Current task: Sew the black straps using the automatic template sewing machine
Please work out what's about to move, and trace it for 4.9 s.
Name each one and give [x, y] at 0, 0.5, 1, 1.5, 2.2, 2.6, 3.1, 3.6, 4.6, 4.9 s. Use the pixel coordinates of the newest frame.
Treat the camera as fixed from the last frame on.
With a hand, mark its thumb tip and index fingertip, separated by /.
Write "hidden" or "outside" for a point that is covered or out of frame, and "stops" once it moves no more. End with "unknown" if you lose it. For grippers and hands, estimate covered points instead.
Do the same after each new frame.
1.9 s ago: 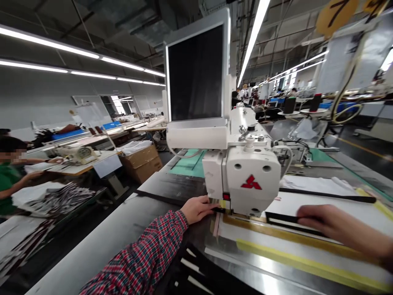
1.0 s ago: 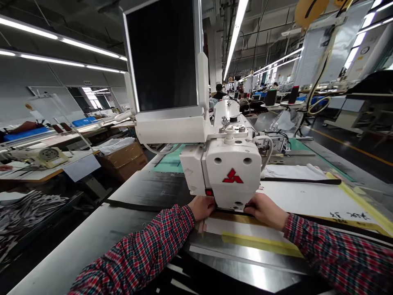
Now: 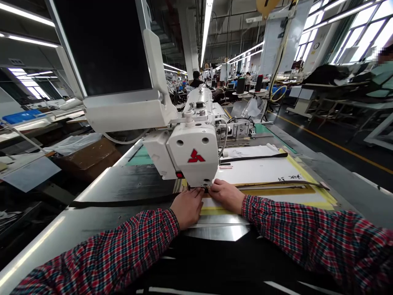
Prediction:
right hand: [213, 195]/[210, 195] [221, 194]/[220, 194] [223, 196]/[224, 197] [234, 194]/[232, 193] [223, 189]/[215, 190] unknown

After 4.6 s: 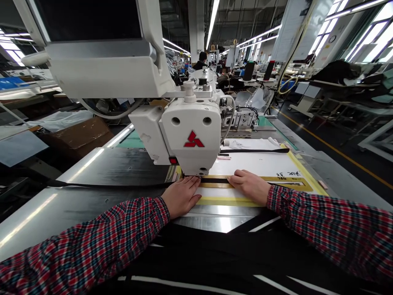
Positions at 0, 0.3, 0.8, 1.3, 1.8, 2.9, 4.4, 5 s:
black fabric strap: [252, 182] [249, 182] [237, 181] [224, 181] [229, 179] [229, 180] [224, 181] [217, 182]
white sewing template with yellow tape edges: [247, 175] [247, 175] [234, 175] [224, 175] [224, 172] [225, 172] [222, 174] [215, 176]
left hand: [201, 196]/[201, 182] [199, 196]/[199, 182] [183, 195]/[187, 181] [172, 195]/[179, 180] [211, 198]/[219, 181] [230, 204]/[230, 181] [195, 205]/[197, 185] [193, 205]/[192, 181]
right hand: [234, 186]/[230, 186] [231, 186]/[228, 185] [218, 186]/[217, 185] [210, 183]/[205, 181] [233, 175]/[227, 179] [236, 183]/[232, 183] [244, 188]/[242, 187] [238, 189]/[237, 189]

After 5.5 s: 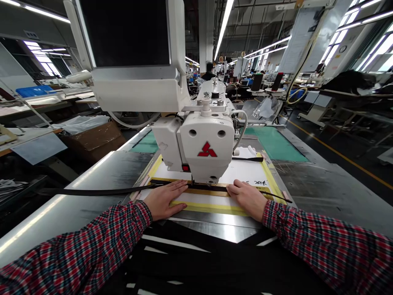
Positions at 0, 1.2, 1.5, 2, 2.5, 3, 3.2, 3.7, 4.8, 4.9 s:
black fabric strap: [215, 188] [195, 186] [197, 186] [199, 185] [199, 185] [195, 187] [196, 185] [196, 185] [184, 185] [181, 185]
white sewing template with yellow tape edges: [212, 183] [195, 181] [199, 180] [201, 179] [200, 179] [197, 180] [198, 178] [197, 179] [185, 179] [183, 179]
left hand: [184, 206]/[189, 186] [193, 209]/[199, 196] [223, 201]/[230, 187] [236, 215]/[230, 189] [237, 216]/[231, 190] [242, 217]/[239, 190] [248, 218]/[244, 189] [248, 221]/[244, 190] [194, 209]/[196, 186] [191, 209]/[194, 186]
right hand: [231, 196]/[233, 198] [243, 182]/[238, 185] [245, 186]/[240, 189] [246, 193]/[243, 192] [246, 194]/[243, 192] [243, 195]/[242, 194] [245, 195]/[242, 192] [250, 198]/[247, 194] [240, 196]/[239, 195] [237, 195]/[237, 195]

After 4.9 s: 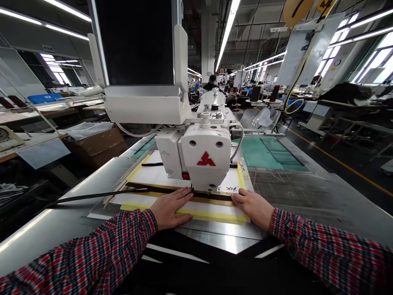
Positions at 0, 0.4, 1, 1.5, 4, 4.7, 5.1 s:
black fabric strap: [182, 193] [170, 191] [164, 192] [160, 192] [121, 192] [125, 187] [125, 187]
black fabric strap: hidden hidden hidden hidden [241, 194] [261, 202] [260, 198]
white sewing template with yellow tape edges: [184, 187] [174, 186] [171, 185] [172, 186] [256, 195] stops
left hand: [191, 217]/[194, 194] [179, 214]/[185, 194] [167, 208]/[175, 192] [152, 194]/[155, 184] [184, 200]/[187, 198] [193, 191]/[199, 186] unknown
right hand: [237, 204]/[237, 204] [226, 202]/[226, 203] [217, 202]/[211, 199] [207, 234]/[202, 237] [229, 199]/[227, 198] [220, 194]/[215, 196] [221, 195]/[213, 197]

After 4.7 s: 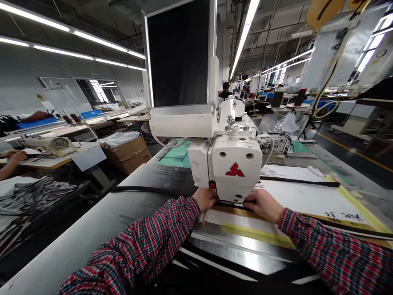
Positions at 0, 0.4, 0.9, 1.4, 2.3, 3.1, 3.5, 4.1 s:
black fabric strap: [295, 216] [293, 211] [298, 215] [297, 218] [296, 219] [296, 217] [296, 217] [274, 213]
white sewing template with yellow tape edges: [292, 209] [292, 209] [292, 209] [292, 209] [292, 209] [292, 209] [292, 209] [270, 206]
right hand: [245, 203]/[239, 204] [247, 204]/[237, 205] [238, 208]/[231, 208] unknown

